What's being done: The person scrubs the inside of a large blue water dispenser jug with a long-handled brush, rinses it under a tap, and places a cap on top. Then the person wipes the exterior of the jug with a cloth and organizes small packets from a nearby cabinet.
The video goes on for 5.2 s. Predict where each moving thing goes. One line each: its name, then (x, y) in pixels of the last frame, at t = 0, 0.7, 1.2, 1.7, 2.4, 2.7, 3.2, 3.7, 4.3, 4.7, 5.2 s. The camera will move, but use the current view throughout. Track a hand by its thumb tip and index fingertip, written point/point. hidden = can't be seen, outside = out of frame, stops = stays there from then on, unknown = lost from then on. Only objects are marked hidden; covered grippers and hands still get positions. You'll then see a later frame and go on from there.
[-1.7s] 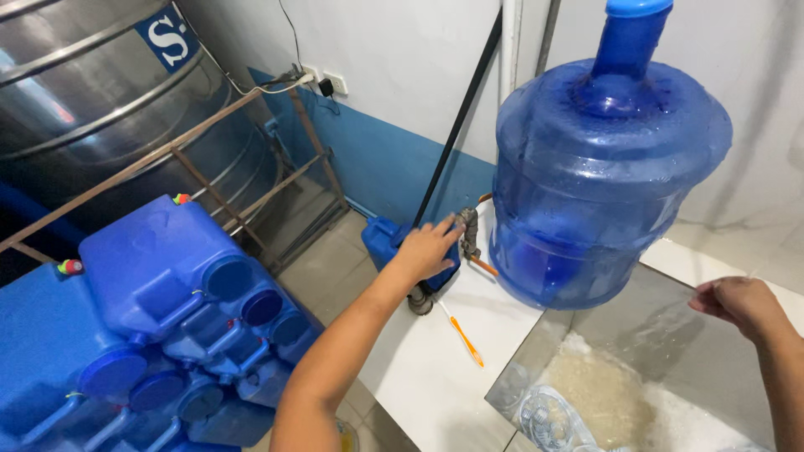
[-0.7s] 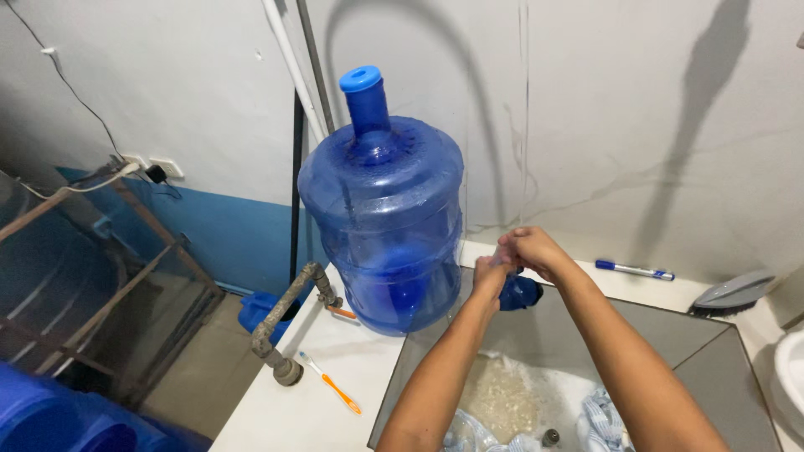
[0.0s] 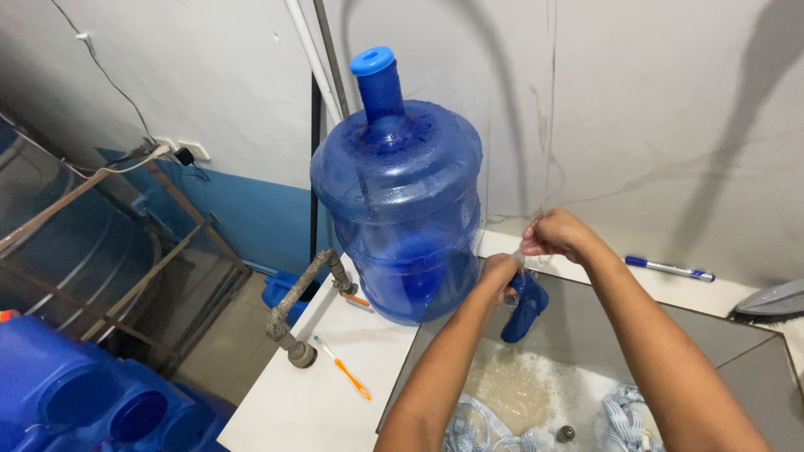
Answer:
blue cloth with black trim: (525, 305) (536, 262) (525, 294) (562, 317) outside outside hidden hidden outside (475, 362) (469, 352)
left hand: (522, 264)/(519, 262) (539, 230)/(518, 220) (531, 285)/(526, 282) (574, 347)/(570, 343) outside outside unknown
right hand: (534, 230)/(526, 237) (555, 258)/(531, 247) (521, 275)/(508, 272) (539, 289)/(538, 294) (671, 445)/(640, 451) outside unknown

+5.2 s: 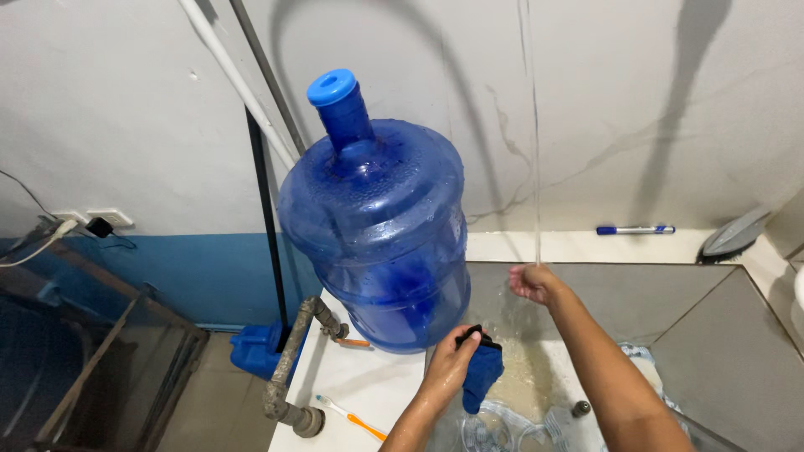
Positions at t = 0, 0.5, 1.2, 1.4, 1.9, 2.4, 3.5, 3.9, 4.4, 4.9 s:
blue cloth with black trim: (481, 369) (485, 379) (544, 444) outside hidden hidden hidden hidden hidden hidden
left hand: (478, 335)/(485, 336) (490, 343)/(489, 323) (347, 283)/(356, 274) (368, 291)/(370, 275) outside unknown
right hand: (514, 267)/(509, 267) (509, 375)/(490, 353) (564, 408)/(564, 403) (606, 450)/(612, 431) outside unknown

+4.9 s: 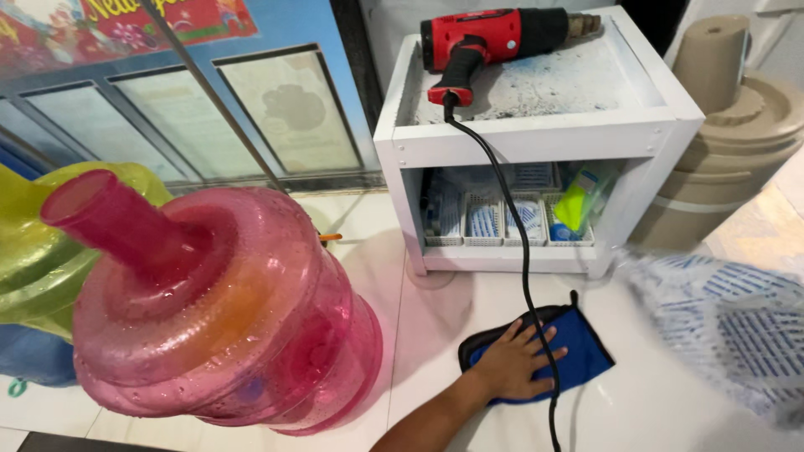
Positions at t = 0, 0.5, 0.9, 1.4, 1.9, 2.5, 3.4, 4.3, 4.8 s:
large clear bag of printed seals: (729, 329) (688, 326) stops
left hand: (551, 386)/(560, 351) (502, 326)/(515, 325) (476, 209)/(462, 209) (486, 173)/(478, 174) (478, 166)/(473, 165) (470, 167)/(468, 162) (511, 345)/(501, 315) (475, 327)/(470, 321) (463, 312)/(456, 304)
right hand: (759, 324)/(755, 311) (601, 336)/(594, 314) (512, 341)/(512, 309) (517, 340)/(517, 314) (536, 283)/(545, 257) (502, 175)/(499, 164) (569, 298)/(558, 298) (490, 313)/(492, 295) (483, 320)/(481, 294)

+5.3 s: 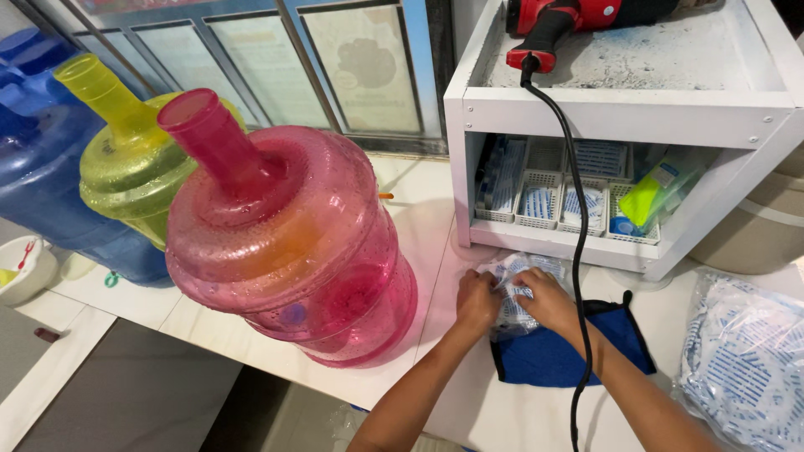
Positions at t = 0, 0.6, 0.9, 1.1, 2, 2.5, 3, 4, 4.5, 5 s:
small white and blue seal packets: hidden (512, 281) (511, 276) (514, 272) (507, 277) (517, 265) (517, 279) (578, 204) stops
small white and blue seal packets: hidden hidden hidden hidden hidden hidden hidden hidden (508, 282) (521, 270)
left hand: (499, 293)/(495, 284) (498, 285)/(494, 277) (498, 279)/(492, 280) (497, 273)/(493, 276) (496, 282)/(493, 273) (518, 284)/(516, 279) (509, 291)/(512, 293) (492, 289)/(491, 278) (495, 272)/(495, 269) (481, 255)/(479, 252)
right hand: (517, 297)/(518, 285) (517, 297)/(524, 292) (520, 287)/(522, 279) (518, 286)/(523, 274) (511, 280)/(509, 276) (529, 268)/(534, 268) (526, 276)/(522, 272) (578, 207)/(587, 195) (522, 285)/(517, 278) (533, 277)/(535, 267)

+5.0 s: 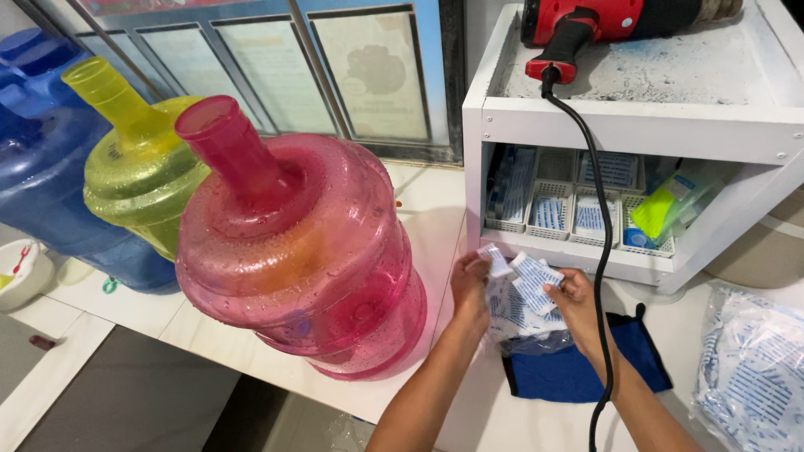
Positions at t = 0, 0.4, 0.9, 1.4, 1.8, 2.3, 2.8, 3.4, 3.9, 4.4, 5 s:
small clear bag of printed packets: (528, 316) (528, 316) (528, 316) (528, 316) (528, 316) (528, 316) (528, 316) (528, 316) (528, 316) (528, 316) (540, 304)
small white and blue seal packets: (533, 280) (529, 276) (533, 281) (531, 267) (537, 286) (539, 272) (544, 272) (502, 270) (492, 271) (499, 277) (603, 207)
left hand: (492, 264)/(489, 261) (511, 269)/(507, 262) (520, 263)/(520, 266) (510, 258)/(516, 253) (497, 253)/(500, 249) (520, 268)/(523, 262) (523, 270)/(525, 267) (491, 270)/(493, 264) (479, 272)/(479, 264) (491, 273)/(497, 260) (502, 279)/(502, 266)
right hand: (545, 288)/(547, 277) (548, 282)/(541, 279) (552, 280)/(546, 278) (533, 287)/(534, 274) (542, 298)/(540, 291) (549, 275)/(539, 272) (553, 274)/(546, 275) (553, 265)/(549, 258) (529, 274)/(522, 267) (506, 273)/(506, 257) (597, 209)/(603, 201)

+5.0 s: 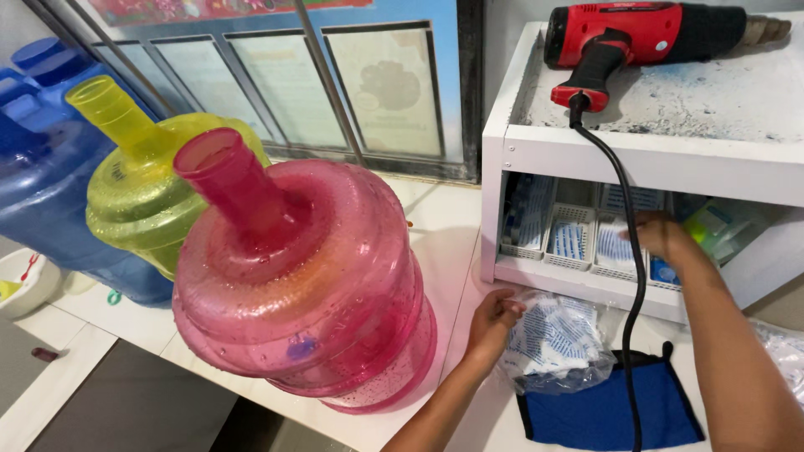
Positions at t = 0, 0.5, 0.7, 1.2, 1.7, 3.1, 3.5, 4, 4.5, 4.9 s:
small clear bag of printed packets: (557, 339) (555, 339) (555, 341) (549, 335) (549, 334) (548, 356) stops
small white and blue seal packets: (626, 235) (612, 240) (611, 251) stops
small white and blue seal packets: hidden hidden hidden hidden hidden (526, 307) (520, 306) (535, 314) (529, 318) (511, 317)
left hand: (515, 307)/(515, 293) (513, 320)/(513, 308) (509, 338)/(518, 327) (525, 363)/(517, 340) (526, 352)/(526, 342) (493, 292)/(499, 295) (499, 295)/(504, 298) (523, 305)/(526, 307) (520, 307)/(523, 310) (502, 305)/(506, 308)
right hand: (617, 233)/(623, 225) (618, 241)/(616, 222) (603, 261)/(593, 255) (538, 364)/(532, 333) (559, 359)/(541, 331) (555, 322)/(552, 312) (543, 327)/(535, 324) (539, 319)/(541, 306) (546, 329)/(542, 313) (532, 331)/(524, 321)

